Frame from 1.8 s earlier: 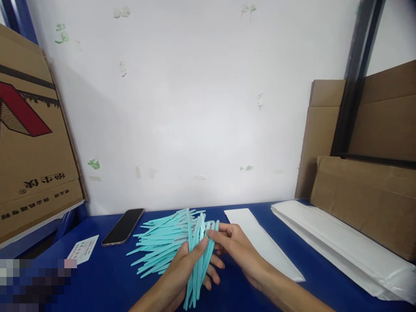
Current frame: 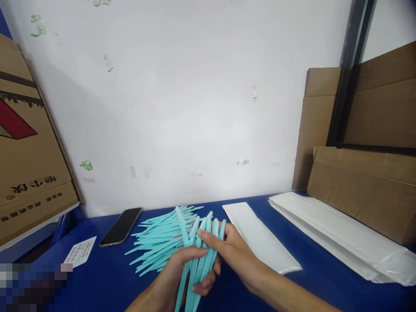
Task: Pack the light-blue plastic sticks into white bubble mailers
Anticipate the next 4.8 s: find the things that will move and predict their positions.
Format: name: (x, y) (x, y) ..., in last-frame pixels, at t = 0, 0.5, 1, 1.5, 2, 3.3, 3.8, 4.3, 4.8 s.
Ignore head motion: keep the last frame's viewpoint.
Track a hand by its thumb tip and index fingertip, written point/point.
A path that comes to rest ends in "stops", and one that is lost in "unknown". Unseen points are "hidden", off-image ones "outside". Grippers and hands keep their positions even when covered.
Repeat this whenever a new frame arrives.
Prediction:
bunch of light-blue plastic sticks: (198, 258) (192, 244) (172, 224) (174, 227) (183, 244) (195, 261) (191, 255) stops
single light-blue plastic stick: hidden hidden (183, 273) (195, 237) (200, 245) hidden hidden hidden hidden
left hand: (207, 245)/(220, 272) (204, 228)/(211, 244) (185, 210)/(189, 209) (185, 214)/(191, 210) (196, 227)/(205, 232) (217, 255)/(223, 259) (204, 244)/(200, 270) (207, 241)/(214, 256) (208, 232)/(216, 254)
right hand: (201, 229)/(204, 242) (218, 207)/(205, 220) (209, 263)/(209, 258) (211, 218)/(213, 222) (216, 205)/(213, 209) (212, 212)/(209, 212) (205, 228)/(212, 243) (205, 228)/(209, 241) (208, 218)/(206, 236)

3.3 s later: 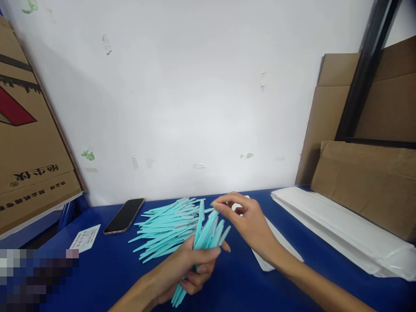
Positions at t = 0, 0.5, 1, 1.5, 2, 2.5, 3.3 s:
left hand: (221, 245)/(227, 250) (207, 235)/(204, 260) (211, 232)/(217, 247) (212, 223)/(219, 245) (214, 228)/(216, 238) (217, 233)/(208, 246) (218, 232)/(206, 251)
right hand: (216, 203)/(213, 204) (209, 219)/(215, 234) (209, 220)/(213, 232) (213, 209)/(210, 227) (225, 202)/(212, 188) (217, 218)/(205, 197) (210, 232)/(209, 194)

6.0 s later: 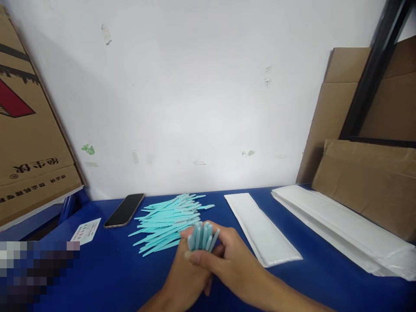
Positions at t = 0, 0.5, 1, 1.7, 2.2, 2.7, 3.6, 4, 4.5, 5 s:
bunch of light-blue plastic sticks: (202, 244) (208, 239) (208, 239) (188, 231) (183, 219) (185, 223) (185, 224) (187, 220) (190, 223) (193, 226)
white bubble mailer: (339, 224) (339, 224) (339, 224) (308, 222) (294, 222) (272, 266) (269, 266) (260, 267) (257, 269) (250, 275)
left hand: (229, 251)/(215, 252) (226, 254)/(221, 247) (231, 253)/(223, 247) (211, 221)/(194, 241) (192, 215)/(185, 231) (186, 214)/(184, 227) (181, 209)/(178, 218) (173, 210)/(179, 210) (174, 215)/(179, 216) (177, 216)/(180, 219)
right hand: (187, 258)/(185, 239) (195, 247)/(196, 238) (192, 250)/(195, 237) unknown

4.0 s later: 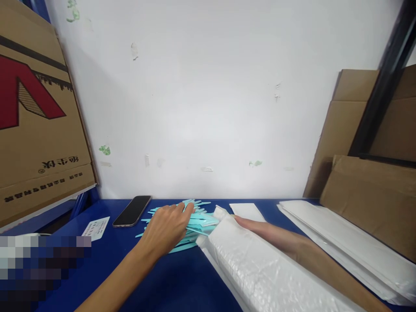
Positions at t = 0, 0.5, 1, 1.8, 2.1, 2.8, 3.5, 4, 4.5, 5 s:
bunch of light-blue plastic sticks: (195, 225) (197, 228) (200, 232) (201, 245) (200, 238) (205, 227) hidden hidden hidden hidden
white bubble mailer: (270, 277) (266, 280) (258, 285) (245, 294) (241, 290) (237, 281) (238, 225) (229, 252) (222, 274) (217, 268)
left hand: (183, 214)/(187, 214) (183, 219)/(187, 221) (185, 220)/(189, 223) (186, 234)/(217, 218) (186, 226)/(199, 205) (183, 219)/(201, 202) (213, 249)/(217, 217) (225, 238)/(229, 230) (211, 220)/(208, 210) (204, 213)/(202, 205)

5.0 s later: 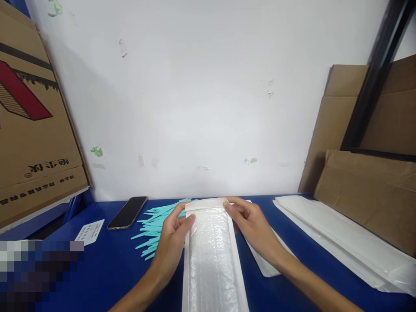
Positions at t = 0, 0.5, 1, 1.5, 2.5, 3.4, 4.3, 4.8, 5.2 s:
white bubble mailer: (213, 266) (202, 276) (201, 276) (222, 274) (263, 235) stops
bunch of light-blue plastic sticks: hidden hidden hidden hidden hidden (179, 240) (180, 244) (182, 247) (186, 233)
left hand: (198, 212)/(197, 204) (191, 216)/(194, 210) (201, 216)/(198, 219) (209, 231)/(217, 231) (199, 216)/(206, 233) (181, 247)/(180, 219) (167, 253)/(177, 243) (170, 256)/(181, 249) (196, 237)/(194, 238)
right hand: (226, 203)/(216, 203) (230, 213)/(216, 213) (227, 219)/(213, 211) (236, 211)/(239, 221) (227, 201)/(226, 196) (279, 187)/(273, 188) (254, 200)/(250, 205) (246, 207)/(241, 210) (231, 233)/(220, 202)

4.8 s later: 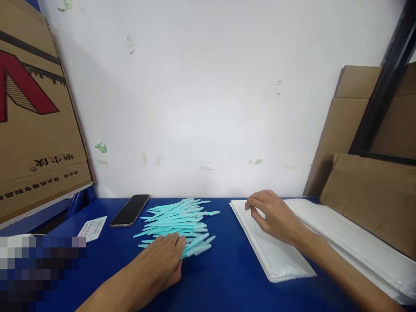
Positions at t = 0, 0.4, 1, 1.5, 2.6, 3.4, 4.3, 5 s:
bunch of light-blue plastic sticks: (185, 247) (192, 234) (194, 243) (201, 250) (198, 276) (206, 258) (184, 239) (196, 237)
left hand: (174, 256)/(184, 249) (202, 237)/(200, 239) (207, 242)/(207, 252) (209, 254)/(211, 261) unknown
right hand: (252, 209)/(246, 212) (239, 235)/(229, 202) (224, 272)/(227, 216) (219, 263)/(218, 215) (219, 305)/(205, 276) (220, 274)/(207, 231) (206, 256)/(193, 252) (207, 257)/(202, 279)

